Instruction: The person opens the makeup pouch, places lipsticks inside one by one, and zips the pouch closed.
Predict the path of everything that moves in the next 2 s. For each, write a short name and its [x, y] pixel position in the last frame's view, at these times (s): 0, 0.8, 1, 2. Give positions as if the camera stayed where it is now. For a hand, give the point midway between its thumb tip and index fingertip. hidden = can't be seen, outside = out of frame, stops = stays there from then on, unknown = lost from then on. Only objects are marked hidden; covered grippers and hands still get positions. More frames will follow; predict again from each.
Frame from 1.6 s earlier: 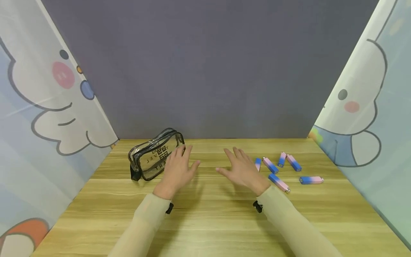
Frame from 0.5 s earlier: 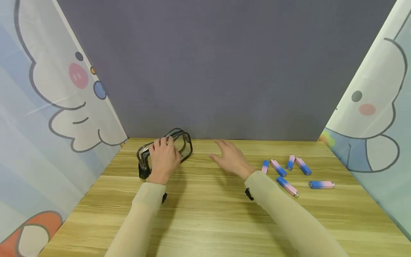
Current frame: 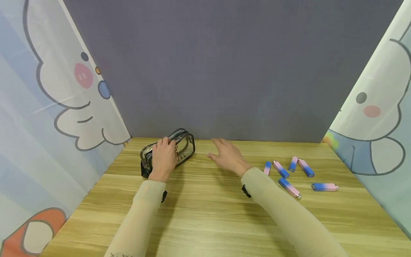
clear makeup pouch with black trim: [168, 153] [174, 154] [176, 155] [189, 157]
left hand: [172, 148] [174, 150] [176, 151] [187, 153]
right hand: [209, 147] [202, 146] [199, 145] [205, 150]

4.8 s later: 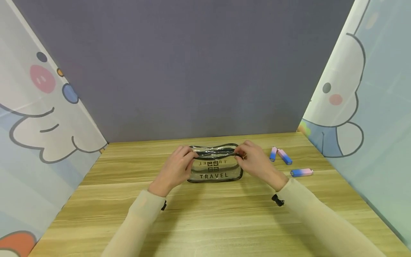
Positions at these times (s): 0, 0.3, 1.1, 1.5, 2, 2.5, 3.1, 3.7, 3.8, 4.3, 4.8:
left hand: [194, 161] [194, 162] [193, 163] [190, 162] [182, 162] [181, 162] [182, 165] stops
right hand: [236, 158] [232, 158] [208, 161] [200, 162] [193, 163] [191, 162] stops

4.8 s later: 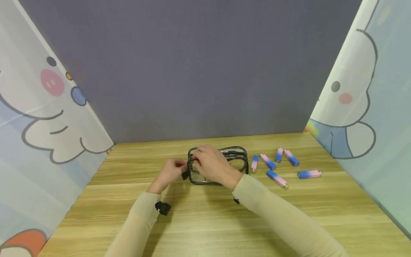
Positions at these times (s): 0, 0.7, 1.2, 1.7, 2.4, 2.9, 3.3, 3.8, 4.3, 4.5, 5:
left hand: [185, 168] [185, 169] [184, 168] [183, 167] [183, 165] [183, 163] [183, 163] [184, 162] [184, 161] stops

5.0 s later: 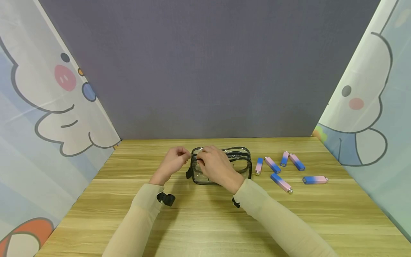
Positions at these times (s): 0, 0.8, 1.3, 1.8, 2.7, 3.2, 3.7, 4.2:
right hand: [196, 163] [205, 163] stops

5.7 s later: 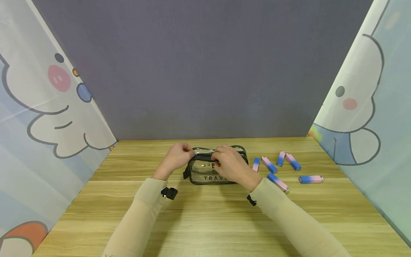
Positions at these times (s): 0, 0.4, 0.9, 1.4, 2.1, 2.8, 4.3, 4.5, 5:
left hand: [193, 155] [194, 155] [195, 155] [196, 156] [202, 156] [203, 156] [201, 164] stops
right hand: [214, 164] [213, 164] [213, 165] [213, 165] [213, 165] [213, 165] [212, 163] [210, 160] [205, 159]

